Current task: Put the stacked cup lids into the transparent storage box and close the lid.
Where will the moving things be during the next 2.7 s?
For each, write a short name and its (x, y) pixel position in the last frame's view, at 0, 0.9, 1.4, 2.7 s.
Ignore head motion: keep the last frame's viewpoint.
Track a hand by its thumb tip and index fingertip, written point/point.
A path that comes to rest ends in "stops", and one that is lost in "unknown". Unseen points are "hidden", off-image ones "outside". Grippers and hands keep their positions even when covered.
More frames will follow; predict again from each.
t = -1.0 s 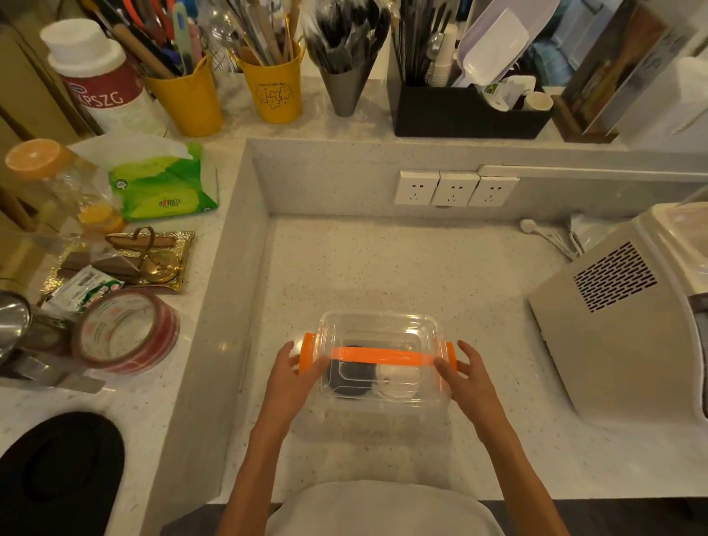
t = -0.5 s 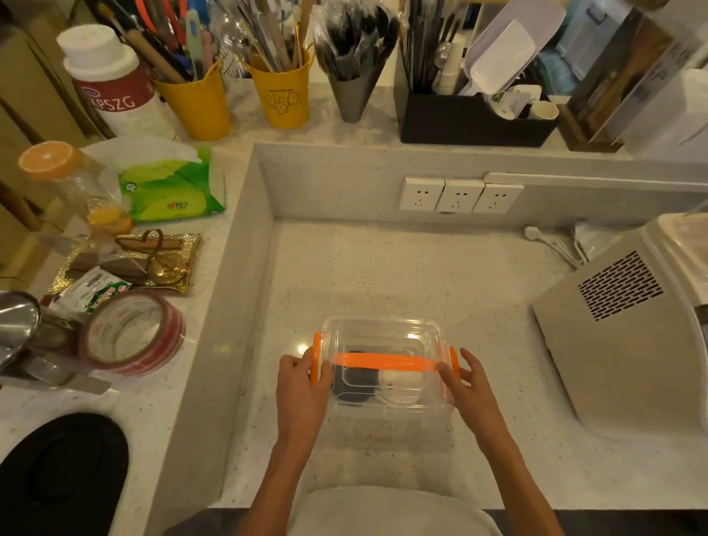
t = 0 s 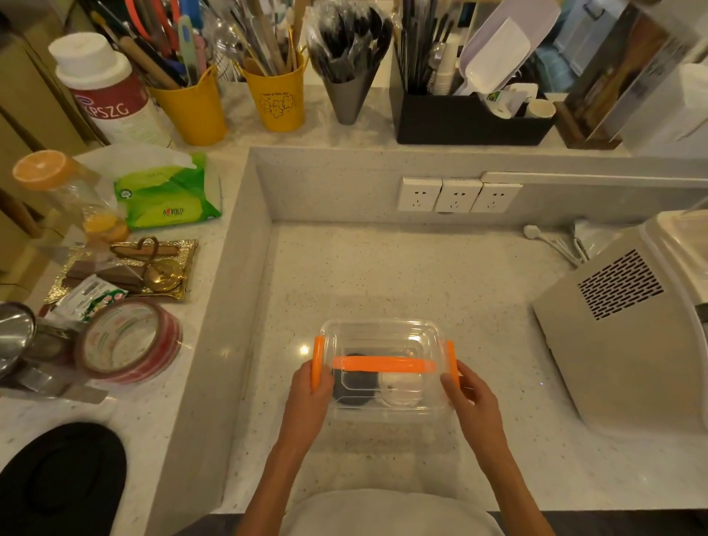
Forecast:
transparent storage box with orange handle and latches: (383, 368) (379, 364) (378, 361) (336, 220)
left hand: (327, 367)/(333, 371) (322, 362)/(332, 367) (358, 429)/(363, 400) (319, 266)/(322, 229)
right hand: (444, 376)/(444, 363) (436, 371)/(438, 359) (424, 417)/(424, 391) (373, 273)/(364, 229)

